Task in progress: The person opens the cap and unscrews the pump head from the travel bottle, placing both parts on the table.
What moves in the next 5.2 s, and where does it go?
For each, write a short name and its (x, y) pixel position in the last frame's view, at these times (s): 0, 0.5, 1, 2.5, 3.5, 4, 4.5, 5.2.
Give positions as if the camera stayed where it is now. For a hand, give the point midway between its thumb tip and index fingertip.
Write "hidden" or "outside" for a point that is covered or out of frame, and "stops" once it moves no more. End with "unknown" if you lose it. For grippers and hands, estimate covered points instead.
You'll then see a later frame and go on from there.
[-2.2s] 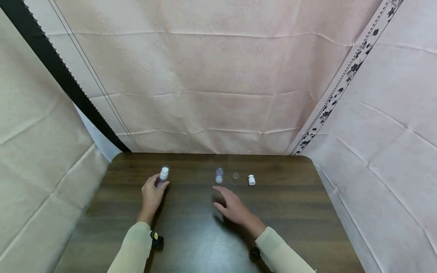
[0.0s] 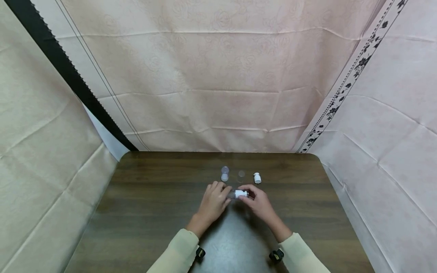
clear travel bottle body: (230, 195) (230, 195) (220, 195) (215, 197) (219, 195) (226, 197) (234, 198) (234, 199)
clear plastic cap: (244, 194) (247, 194) (255, 190) (242, 187) stops
white pump head: (240, 194) (240, 195) (230, 193) (225, 193) (229, 192) (236, 194) (243, 197) (244, 198)
left hand: (230, 194) (229, 194) (221, 195) (217, 196) (221, 195) (226, 196) (232, 198) (234, 199)
right hand: (237, 193) (242, 192) (251, 190) (238, 189) (243, 189) (239, 191) (237, 195) (238, 197)

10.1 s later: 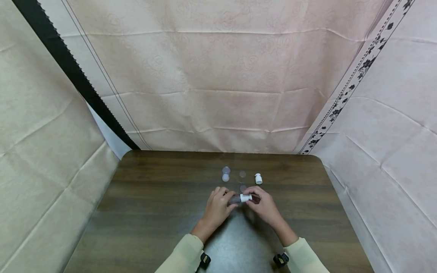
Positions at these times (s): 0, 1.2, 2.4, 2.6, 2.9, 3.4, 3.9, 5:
clear travel bottle body: (235, 199) (236, 199) (230, 198) (229, 198) (228, 198) (228, 197) (225, 195) (224, 189)
white pump head: (246, 198) (248, 197) (261, 190) stops
left hand: (235, 200) (237, 199) (230, 198) (230, 198) (229, 197) (228, 197) (227, 194) (226, 188)
right hand: (242, 198) (243, 198) (259, 190) (258, 190) (259, 191) (259, 192) (260, 192) (263, 194)

